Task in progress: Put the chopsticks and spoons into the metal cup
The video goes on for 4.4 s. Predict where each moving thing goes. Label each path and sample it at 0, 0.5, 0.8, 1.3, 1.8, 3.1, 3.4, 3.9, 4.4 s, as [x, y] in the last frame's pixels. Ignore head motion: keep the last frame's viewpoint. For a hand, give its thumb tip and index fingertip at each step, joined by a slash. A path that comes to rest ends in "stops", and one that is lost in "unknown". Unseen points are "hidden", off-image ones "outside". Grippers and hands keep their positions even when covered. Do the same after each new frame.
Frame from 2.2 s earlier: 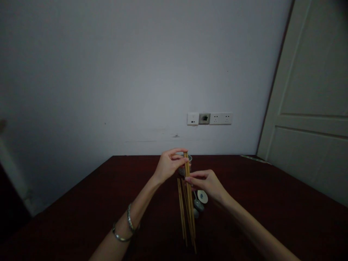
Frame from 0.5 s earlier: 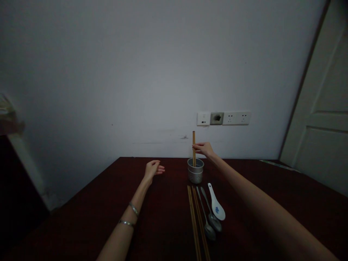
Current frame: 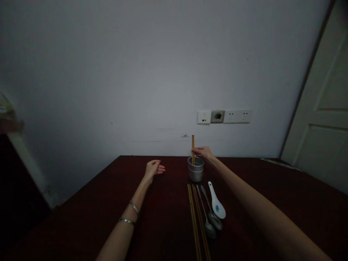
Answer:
pair of light wooden chopsticks: [194, 156] [193, 156] [193, 157] [193, 157] [201, 159] stops
left hand: [160, 161]/[161, 161] [160, 163]/[162, 163] [161, 163]/[162, 163] [162, 164]/[162, 164] [162, 165]/[163, 165] [193, 194]/[189, 197] [194, 194]/[191, 196] stops
right hand: [192, 150]/[193, 150] [192, 150]/[192, 151] [192, 151]/[192, 151] [192, 152]/[192, 152] [196, 150]/[195, 151] [228, 191]/[225, 185] stops

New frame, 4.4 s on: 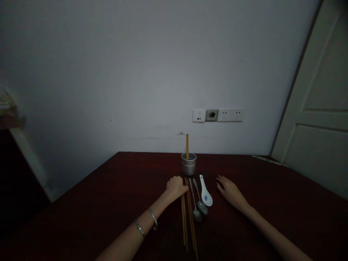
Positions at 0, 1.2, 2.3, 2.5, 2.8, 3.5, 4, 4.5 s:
pair of light wooden chopsticks: [184, 211] [186, 193] [192, 187] stops
left hand: [184, 188]/[181, 186] [188, 165]/[185, 167] [197, 159]/[194, 151] [197, 160]/[188, 142] [197, 161]/[188, 141] [197, 161]/[191, 148] [197, 162]/[190, 147] [197, 164]/[190, 150]
right hand: [218, 184]/[215, 179] [186, 180]/[181, 178] [193, 183]/[184, 181] [193, 183]/[184, 182] [192, 185]/[183, 183] stops

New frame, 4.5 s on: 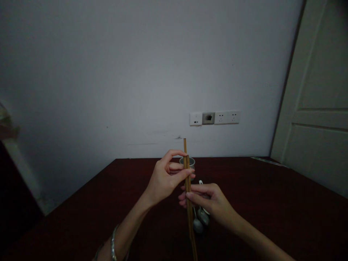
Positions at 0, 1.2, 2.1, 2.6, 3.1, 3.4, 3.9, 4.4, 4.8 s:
pair of light wooden chopsticks: [189, 198] [196, 182] [196, 183] [196, 182] [189, 176] [184, 166] [189, 146] [189, 155] [187, 157]
left hand: [192, 172]/[186, 157] [201, 158]/[197, 147] [199, 158]/[195, 147] [198, 157]/[194, 148] [193, 153]/[190, 142] [182, 145]/[177, 134] [171, 140]/[170, 137] [173, 143]/[174, 141] [175, 145]/[176, 143]
right hand: [189, 194]/[180, 194] [196, 177]/[190, 179] [196, 176]/[190, 178] [197, 172]/[194, 169] [189, 167]/[188, 166] [185, 155]/[185, 155] [189, 137]/[190, 137] [188, 148]/[189, 149] [187, 150]/[187, 151]

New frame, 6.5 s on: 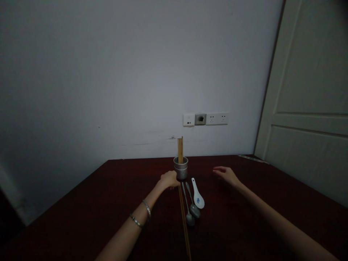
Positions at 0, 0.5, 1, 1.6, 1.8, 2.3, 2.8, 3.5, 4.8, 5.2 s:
pair of darker brown wooden chopsticks: [184, 216] [184, 216] [183, 219] [184, 171] [184, 171] [185, 171] stops
left hand: [180, 186]/[176, 188] [184, 189]/[179, 188] [181, 186]/[178, 186] [183, 147]/[181, 149] [183, 151]/[182, 153] [186, 151]/[184, 153] [186, 149]/[185, 149] [186, 150]/[184, 150] [187, 152]/[186, 154] [187, 152]/[186, 154]
right hand: [214, 171]/[213, 169] [222, 183]/[219, 181] [218, 183]/[214, 180] [189, 159]/[186, 154] [183, 160]/[180, 157] [185, 159]/[181, 158] stops

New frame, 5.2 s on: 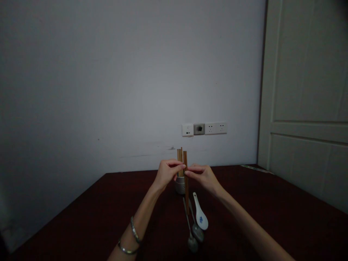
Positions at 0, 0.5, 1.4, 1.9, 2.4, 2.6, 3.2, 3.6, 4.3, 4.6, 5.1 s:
pair of darker brown wooden chopsticks: [186, 185] [187, 187] [183, 192] stops
left hand: [186, 165]/[185, 167] [186, 166]/[185, 165] [184, 164]/[180, 157] [184, 163]/[180, 156] [184, 164]/[179, 157] [184, 163]/[179, 158] [184, 164]/[178, 157] [184, 164]/[179, 157] [185, 165]/[179, 158] [185, 165]/[179, 155] [186, 165]/[180, 154]
right hand: [186, 173]/[183, 172] [186, 174]/[183, 173] [181, 179]/[179, 178] [181, 178]/[178, 177] [181, 178]/[178, 179] [182, 179]/[178, 180] [181, 179]/[179, 178] [181, 179]/[179, 178] stops

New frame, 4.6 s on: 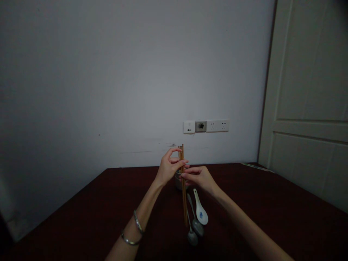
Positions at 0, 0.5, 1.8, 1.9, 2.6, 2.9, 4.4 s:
pair of darker brown wooden chopsticks: [184, 189] [185, 189] [186, 155] [186, 157] [186, 165] stops
left hand: [187, 161]/[181, 152] [188, 161]/[182, 150] [155, 175]/[154, 174] [155, 176]/[154, 174] [155, 179]/[154, 174] stops
right hand: [182, 175]/[181, 175] [184, 175]/[182, 176] [185, 144]/[185, 145] [184, 147]/[185, 148] [184, 157]/[185, 157] [184, 157]/[185, 158] [213, 189]/[212, 183]

